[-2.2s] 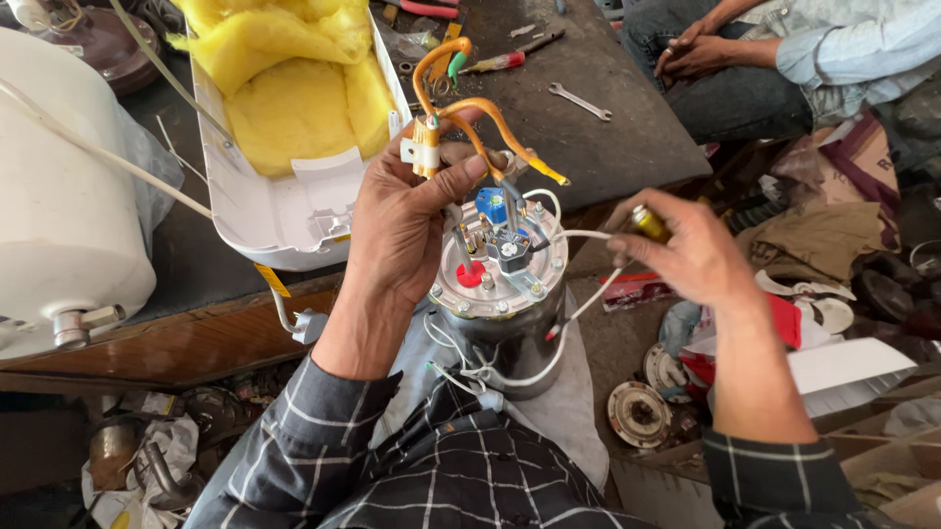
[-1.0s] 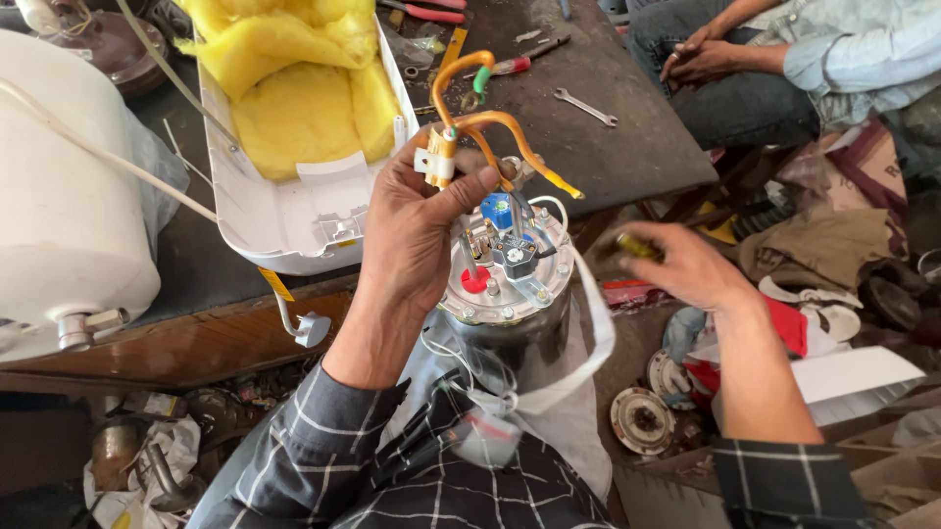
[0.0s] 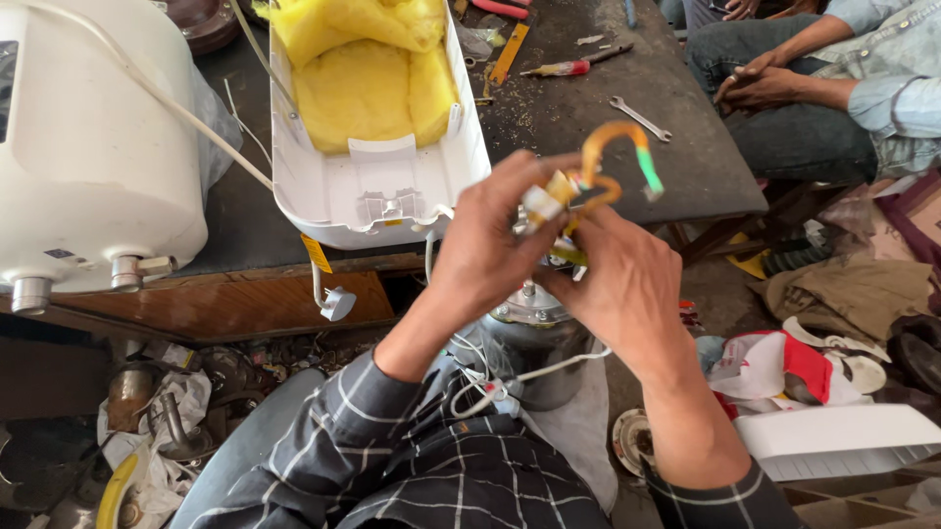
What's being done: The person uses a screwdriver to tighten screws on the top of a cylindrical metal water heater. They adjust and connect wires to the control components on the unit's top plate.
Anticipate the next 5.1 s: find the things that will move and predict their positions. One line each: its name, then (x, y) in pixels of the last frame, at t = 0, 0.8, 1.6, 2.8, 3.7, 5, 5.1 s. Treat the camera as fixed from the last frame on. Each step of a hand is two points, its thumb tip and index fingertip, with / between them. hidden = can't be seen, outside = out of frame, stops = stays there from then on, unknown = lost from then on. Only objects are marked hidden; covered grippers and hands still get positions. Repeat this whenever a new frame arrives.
yellow-handled screwdriver: (570, 256) (659, 271) (672, 276) (687, 267) (695, 251) (718, 193) (717, 193)
power cord with terminal block and orange wires: (553, 198) (541, 255) (560, 280) (619, 178) (614, 181) (608, 195) (608, 195)
cylindrical metal water heater tank: (540, 316) (568, 317) (575, 320) (591, 312) stops
left hand: (567, 219)/(587, 158) (559, 253)/(570, 217) (553, 269)/(597, 206) (624, 209)/(639, 199) (625, 211)/(631, 205) (618, 224)/(624, 222) (616, 224)/(623, 222)
right hand: (539, 268)/(564, 229) (614, 281)/(614, 234) (625, 289)/(627, 242) (638, 278)/(644, 233) (641, 262)/(651, 219) (688, 208)/(762, 147) (684, 208)/(757, 146)

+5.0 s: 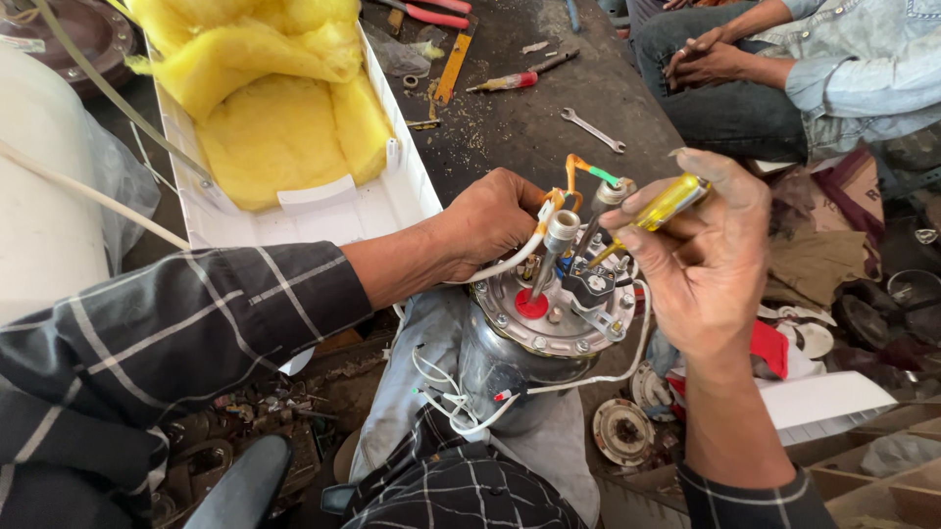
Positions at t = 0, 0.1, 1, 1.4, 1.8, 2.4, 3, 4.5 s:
yellow-handled screwdriver: (654, 215) (653, 214) (636, 223) (633, 218) (650, 222) (739, 266) (654, 304) (742, 218)
power cord with terminal block and orange wires: (550, 210) (550, 210) (551, 206) (539, 208) (546, 215) (552, 231) (551, 221) (538, 229)
left hand: (563, 241)/(569, 237) (562, 241)/(569, 236) (554, 259)/(564, 242) (544, 268)/(551, 252) (541, 270)/(554, 254) (550, 272)/(558, 255) (546, 276)/(563, 245) (548, 277)/(558, 255)
right hand: (626, 230)/(694, 165) (623, 230)/(688, 163) (589, 242)/(626, 160) (594, 243)/(631, 152) (613, 235)/(661, 148) (667, 251)/(685, 211) (594, 316)/(613, 258) (732, 209)/(757, 183)

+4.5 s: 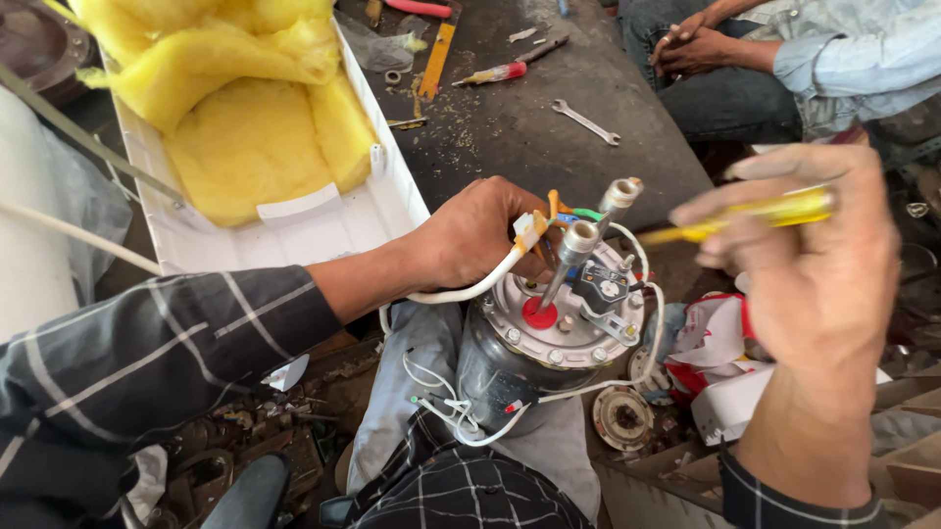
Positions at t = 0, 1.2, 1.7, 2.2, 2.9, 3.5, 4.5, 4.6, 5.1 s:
yellow-handled screwdriver: (743, 219) (663, 225) (656, 217) (637, 213) (634, 219) (633, 221) (657, 221) (655, 224) (569, 435)
power cord with terminal block and orange wires: (529, 229) (528, 234) (525, 236) (520, 238) (521, 242) (523, 239) (534, 227) (534, 232) (527, 210)
white wire with red indicator light: (609, 384) (609, 384) (609, 384) (609, 384) (609, 384) (609, 384) (609, 384) (609, 384) (639, 361)
left hand: (541, 280)/(550, 255) (542, 286)/(550, 261) (537, 286)/(541, 264) (536, 286)/(543, 264) (537, 284)/(545, 265) (536, 283)/(540, 264) (541, 280)/(551, 254) (543, 280)/(555, 251) (536, 273)/(572, 241)
right hand: (732, 210)/(758, 182) (620, 234)/(655, 154) (628, 225)/(632, 156) (616, 230)/(626, 140) (623, 236)/(619, 155) (622, 245)/(621, 160) (629, 241)/(641, 164) (637, 240)/(657, 156) (564, 434)/(537, 390)

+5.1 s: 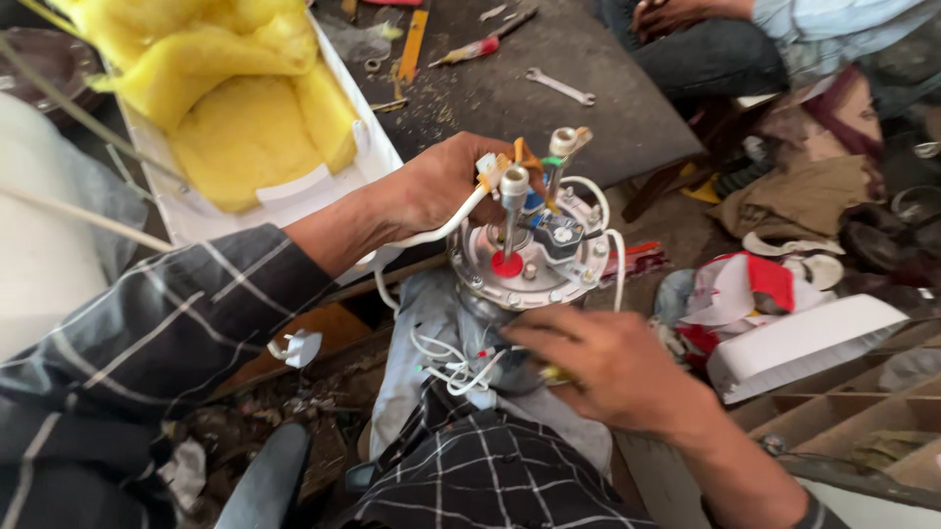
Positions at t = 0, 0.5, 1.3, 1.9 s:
yellow-handled screwdriver: (554, 373) (572, 400) (554, 177) (612, 168)
power cord with terminal block and orange wires: (493, 169) (462, 182) (443, 154) (464, 175)
cylindrical metal water heater tank: (520, 289) (494, 304) stops
white wire with red indicator light: (617, 301) (624, 320) (552, 355) (552, 355)
left hand: (508, 227)/(539, 194) (489, 153)/(510, 182) (465, 168)/(471, 156) (481, 191)/(508, 178)
right hand: (551, 375)/(518, 333) (572, 401)/(540, 385) (513, 195)/(507, 150) (546, 169)/(543, 136)

